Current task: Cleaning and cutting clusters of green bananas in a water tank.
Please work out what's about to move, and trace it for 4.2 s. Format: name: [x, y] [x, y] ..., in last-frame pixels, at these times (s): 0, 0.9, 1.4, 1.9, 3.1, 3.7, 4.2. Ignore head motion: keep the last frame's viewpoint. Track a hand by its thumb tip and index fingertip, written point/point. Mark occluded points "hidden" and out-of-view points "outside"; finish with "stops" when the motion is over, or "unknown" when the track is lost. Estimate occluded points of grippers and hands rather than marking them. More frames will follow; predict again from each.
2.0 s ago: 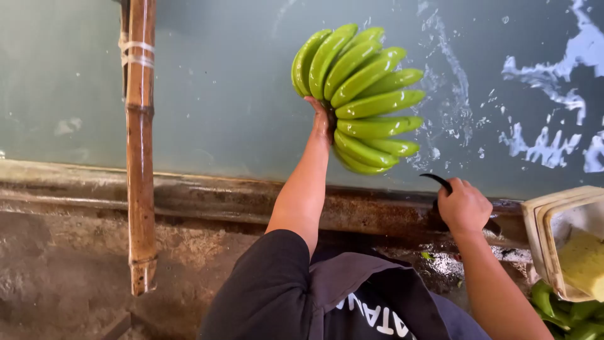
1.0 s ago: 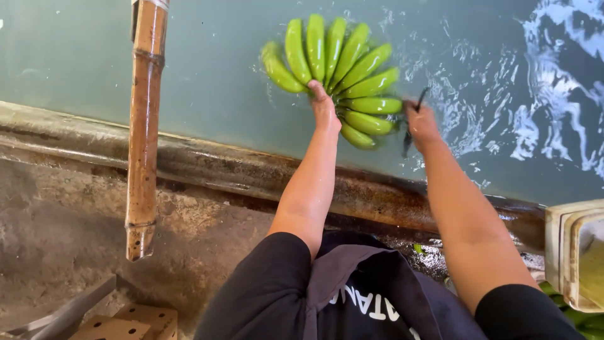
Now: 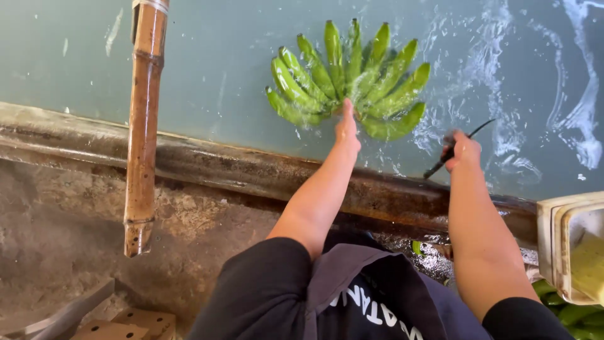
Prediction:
curved black knife: [453, 149] [456, 56] [412, 25] [451, 9] [472, 209] [465, 213] [471, 201]
green banana cluster: [347, 80] [364, 81] [374, 86] [377, 86] [91, 64] stops
left hand: [348, 100]/[347, 122] [365, 98]/[361, 90] [373, 114]/[362, 97] [372, 113]/[362, 100] outside outside [336, 40]/[331, 33]
right hand: [457, 129]/[454, 130] [429, 47]/[444, 47] [369, 54]/[387, 5] [434, 8]/outside [464, 206]/[470, 197] [461, 204]/[467, 200] [465, 199]/[470, 191]

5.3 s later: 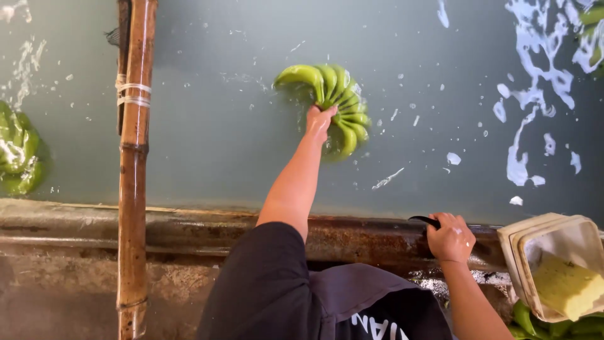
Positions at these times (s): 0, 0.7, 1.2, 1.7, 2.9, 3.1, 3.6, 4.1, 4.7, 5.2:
curved black knife: [439, 226] [447, 220] [448, 220] [446, 220] [448, 220] [447, 219] [448, 220] [444, 206] [472, 73] [458, 17]
green banana cluster: [330, 102] [321, 128] [319, 115] [327, 104] [344, 109] [343, 110] [298, 119] [98, 142] stops
left hand: [335, 107]/[326, 100] [278, 130]/[303, 119] [293, 108]/[313, 103] [341, 96]/[330, 90] [338, 120]/[334, 120] [337, 120]/[332, 115] [294, 135]/[302, 142] [248, 172]/[230, 164] [300, 204]/[292, 197] [308, 203]/[302, 200]
right hand: [430, 224]/[434, 216] [440, 218]/[443, 213] [442, 216]/[445, 213] [440, 217]/[443, 212] [442, 217]/[445, 213] [441, 217]/[444, 210] [440, 218]/[443, 212] [437, 205]/[441, 201] [459, 36]/[469, 37] [444, 16]/[452, 8]

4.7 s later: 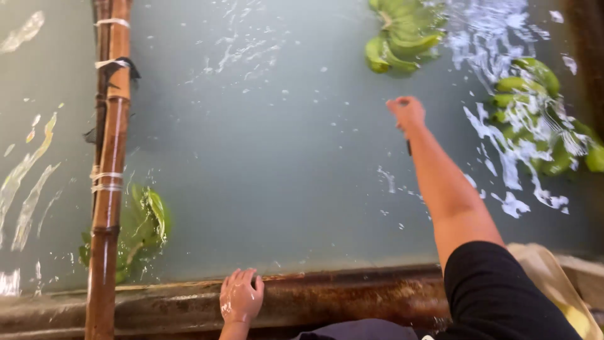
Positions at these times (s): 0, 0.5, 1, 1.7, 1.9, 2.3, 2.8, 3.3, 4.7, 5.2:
curved black knife: [407, 132] [388, 85] [377, 123] [415, 225] [420, 249] [422, 256] [421, 258] [425, 263] stops
green banana cluster: [406, 36] [408, 42] [395, 64] [348, 161] [347, 166] [342, 174] [345, 176] [345, 171] [328, 158] [323, 175]
left hand: [258, 276]/[252, 269] [265, 275]/[261, 271] [272, 279]/[267, 276] [269, 284]/[267, 284] [272, 268]/[273, 262] [348, 209]/[341, 179] [344, 194]/[339, 185] [338, 159]/[326, 167] [307, 147]/[314, 155] [296, 160]/[304, 167]
right hand: [387, 104]/[398, 103] [376, 85]/[381, 79] [370, 126]/[374, 118] [403, 219]/[407, 204] [412, 244]/[414, 235] [416, 256]/[420, 246] [417, 257]/[419, 250] [420, 260]/[423, 254] stops

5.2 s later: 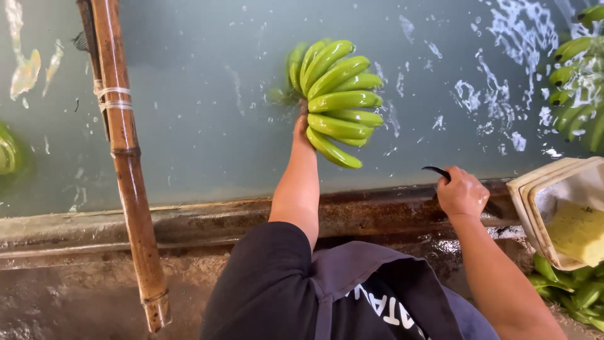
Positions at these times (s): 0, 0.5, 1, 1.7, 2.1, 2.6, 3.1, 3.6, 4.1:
curved black knife: [450, 178] [450, 180] [448, 178] [377, 138] [359, 126] [405, 156] [372, 95] [367, 133] [425, 126]
green banana cluster: [335, 99] [333, 77] [322, 88] [327, 91] [340, 99] [313, 105] [288, 104] [278, 100] [233, 119]
single green banana: hidden hidden hidden hidden hidden [390, 80] [390, 80] [390, 80] [408, 82]
left hand: [305, 82]/[313, 92] [340, 74]/[325, 73] [268, 123]/[251, 128] [290, 131]/[294, 133] [304, 141]/[308, 140] [258, 137]/[246, 147] [291, 116]/[297, 121] [286, 118]/[281, 114] [241, 132]/[245, 129]
right hand: [446, 177]/[449, 173] [445, 178]/[448, 174] [445, 177]/[446, 172] [374, 121]/[367, 126] [365, 101]/[358, 106] [408, 126]/[403, 135] [364, 90]/[363, 81] [362, 131]/[354, 111] [419, 97]/[435, 100]

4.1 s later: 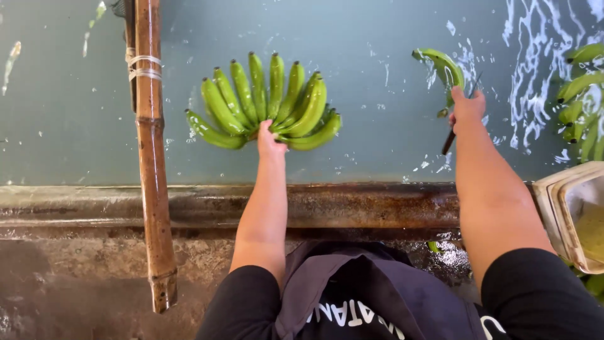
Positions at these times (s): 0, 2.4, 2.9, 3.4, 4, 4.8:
curved black knife: [460, 121] hidden hidden hidden [463, 189] [477, 191]
green banana cluster: [264, 104] [97, 127] stops
single green banana: [445, 72] outside hidden hidden hidden hidden
green banana cluster: [583, 104] [583, 104] outside [505, 93] [392, 86] [351, 111]
left hand: [270, 118]/[274, 115] [552, 85]/[555, 65] [529, 84]/[538, 81] [421, 83]/[432, 80] [351, 144]/[355, 129] [337, 131]/[374, 115]
right hand: [456, 89]/[473, 93] outside unknown

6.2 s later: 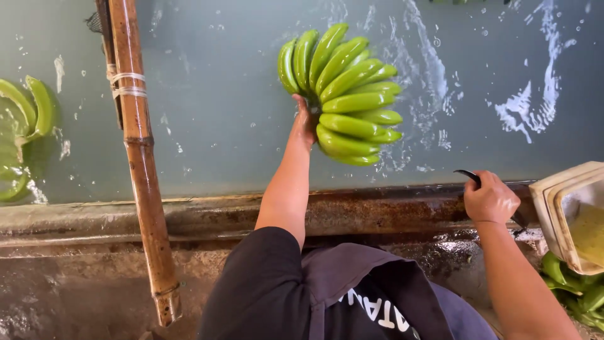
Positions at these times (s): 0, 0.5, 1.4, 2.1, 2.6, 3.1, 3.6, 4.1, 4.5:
curved black knife: [479, 183] [480, 184] [477, 183] [477, 176] [472, 179] [467, 177] [461, 174] stops
green banana cluster: [342, 94] [345, 83] [324, 98] [310, 87] [275, 116] [217, 110] stops
green banana cluster: outside outside outside outside outside outside [414, 41] [394, 56] [382, 66]
left hand: [291, 96]/[319, 91] [340, 84]/[330, 80] [332, 112]/[331, 122] [331, 108]/[320, 102] [287, 129]/[292, 128] [296, 116]/[287, 100] [384, 98]/[390, 79] [398, 47]/[392, 50] [361, 82]/[378, 79]
right hand: [475, 179]/[477, 178] [476, 178]/[477, 179] [475, 179]/[475, 179] [475, 173]/[474, 174] [468, 174]/[470, 175] [460, 171]/[462, 168] [455, 171]/[459, 166] [455, 169]/[460, 164] [458, 167]/[460, 163]

